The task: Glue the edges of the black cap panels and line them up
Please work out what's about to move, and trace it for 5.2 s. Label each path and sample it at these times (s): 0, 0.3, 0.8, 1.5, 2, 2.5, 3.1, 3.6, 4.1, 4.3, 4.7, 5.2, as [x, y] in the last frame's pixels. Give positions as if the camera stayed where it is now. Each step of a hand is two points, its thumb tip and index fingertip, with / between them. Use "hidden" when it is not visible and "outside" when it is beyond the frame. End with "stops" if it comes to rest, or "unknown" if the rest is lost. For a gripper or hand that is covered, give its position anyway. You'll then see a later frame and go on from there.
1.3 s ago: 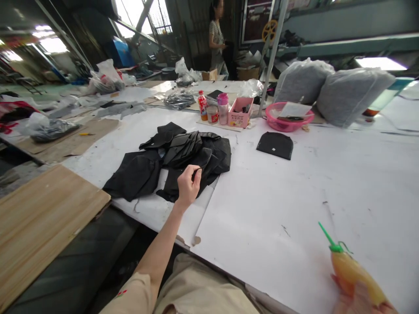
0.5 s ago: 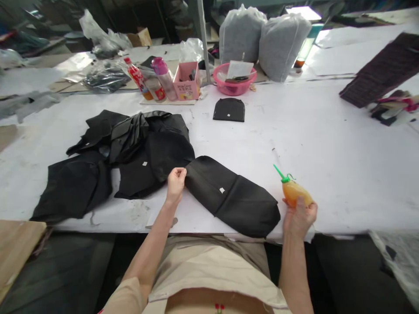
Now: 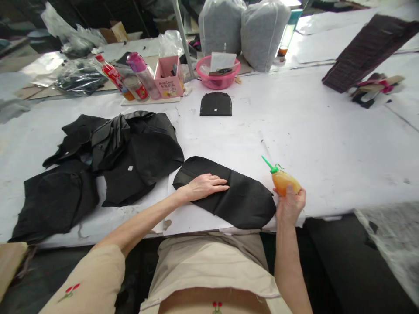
amber glue bottle with green nozzle: [285, 182] [286, 182] [286, 183] [291, 185] [289, 183] [278, 181] [259, 166] [254, 162] [254, 161] [255, 164] [254, 161] [257, 166]
black cap panel with white sticker: [225, 192] [226, 192] [225, 193] [219, 204] [218, 197] [215, 187] [214, 183] stops
left hand: [219, 188]/[228, 190] [223, 187]/[231, 192] [224, 187]/[226, 189] [218, 181]/[218, 183] [221, 169]/[211, 171] [230, 176]/[228, 167] [238, 197]/[232, 169] stops
right hand: [289, 184]/[295, 186] [291, 183]/[295, 186] [292, 184]/[294, 185] [298, 185]/[297, 187] [296, 185]/[297, 187] [282, 183]/[287, 181] [257, 170]/[269, 160] [250, 166]/[261, 155] [250, 165]/[259, 154] [250, 166]/[259, 155] [250, 163]/[259, 153] [252, 169]/[262, 158]

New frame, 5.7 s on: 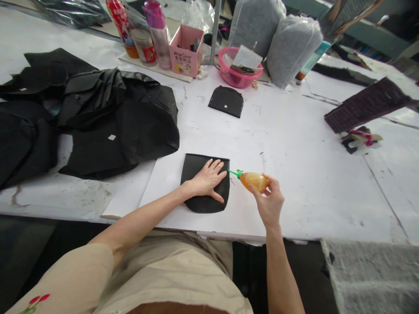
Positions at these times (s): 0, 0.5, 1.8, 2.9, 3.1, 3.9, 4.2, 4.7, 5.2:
amber glue bottle with green nozzle: [253, 181] [255, 190] [256, 210] [255, 229] [255, 230] [256, 229] [273, 232] [258, 228] [258, 227]
left hand: [223, 201]/[225, 173] [223, 201]/[224, 174] [217, 206]/[219, 201] [218, 205]/[219, 201] [218, 205]/[219, 201] [217, 205]/[219, 201] [221, 199]/[217, 198] [225, 195]/[220, 193] [220, 218]/[223, 191]
right hand: [250, 184]/[261, 175] [252, 192]/[263, 183] [252, 214]/[265, 203] [252, 235]/[265, 223] [252, 235]/[265, 223] [256, 234]/[268, 222] [274, 234]/[281, 226] [255, 232]/[271, 225] [253, 232]/[271, 226]

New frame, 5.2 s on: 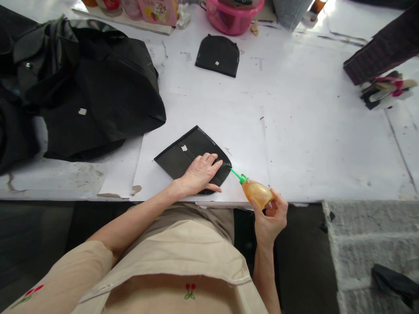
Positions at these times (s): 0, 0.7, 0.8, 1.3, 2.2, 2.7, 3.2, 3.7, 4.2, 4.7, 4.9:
amber glue bottle with green nozzle: [257, 194] [256, 194] [255, 195] [255, 200] [252, 201] [251, 202] [249, 203] [247, 205] [243, 206] stops
left hand: [219, 188]/[220, 163] [219, 188]/[221, 161] [219, 188]/[220, 161] [219, 187]/[221, 161] [213, 192]/[216, 168] [215, 189]/[217, 166] [211, 192]/[217, 172] [209, 190]/[217, 173] stops
right hand: [251, 198]/[270, 191] [252, 198]/[270, 191] [252, 199]/[270, 192] [251, 204]/[268, 196] [248, 207]/[265, 197] [248, 207]/[264, 197] [246, 208]/[262, 198] [243, 212]/[259, 200] [239, 213]/[255, 201] [236, 213]/[251, 200] [236, 212]/[250, 200]

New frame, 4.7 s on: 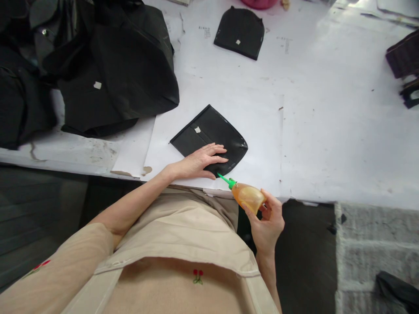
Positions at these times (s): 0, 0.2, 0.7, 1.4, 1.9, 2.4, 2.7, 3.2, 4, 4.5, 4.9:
amber glue bottle with green nozzle: [248, 196] [249, 197] [253, 198] [274, 196] [256, 195] [256, 197] [258, 196] [259, 196] [245, 199] [235, 197] [227, 196]
left hand: [216, 178]/[229, 163] [216, 177]/[229, 163] [217, 177]/[229, 162] [228, 167]/[232, 150] [227, 168]/[233, 150] [228, 168]/[233, 149] [227, 167]/[233, 148] [226, 165]/[232, 149] [226, 162]/[231, 148] [220, 153]/[224, 145] [186, 148]/[184, 147]
right hand: [244, 204]/[261, 193] [245, 203]/[261, 192] [248, 205]/[267, 195] [276, 199]/[283, 194] [251, 201]/[271, 194] [251, 203]/[269, 198] [252, 202]/[271, 197] [252, 203]/[272, 198] [238, 205]/[258, 197] [230, 205]/[249, 195] [222, 204]/[240, 192]

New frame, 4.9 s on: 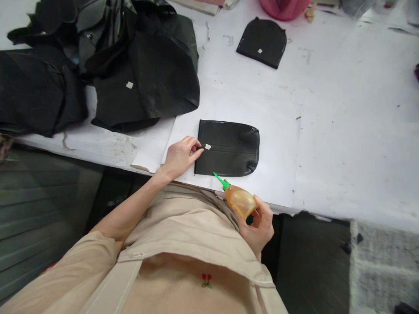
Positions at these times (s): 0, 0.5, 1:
amber glue bottle with green nozzle: [240, 201] [228, 196] [224, 190]
right hand: [234, 208]/[254, 199] [225, 205]/[241, 192] [220, 199]/[234, 186]

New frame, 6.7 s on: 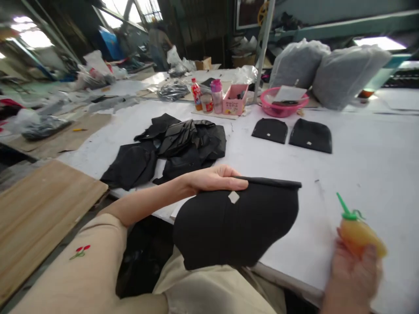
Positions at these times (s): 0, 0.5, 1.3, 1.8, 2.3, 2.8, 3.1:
amber glue bottle with green nozzle: [359, 236] [356, 236] [299, 211] [291, 201] [292, 200] [294, 206] [295, 210]
black cap panel with white sticker: [236, 220] [240, 208] stops
left hand: [252, 184]/[243, 197] [248, 187]/[249, 184] [259, 218]/[259, 192] stops
right hand: [369, 236]/[370, 236] [367, 242]/[366, 238] [296, 216]/[314, 209] [287, 204]/[302, 197] [287, 202]/[301, 194] [288, 208]/[303, 200] [289, 212]/[304, 204]

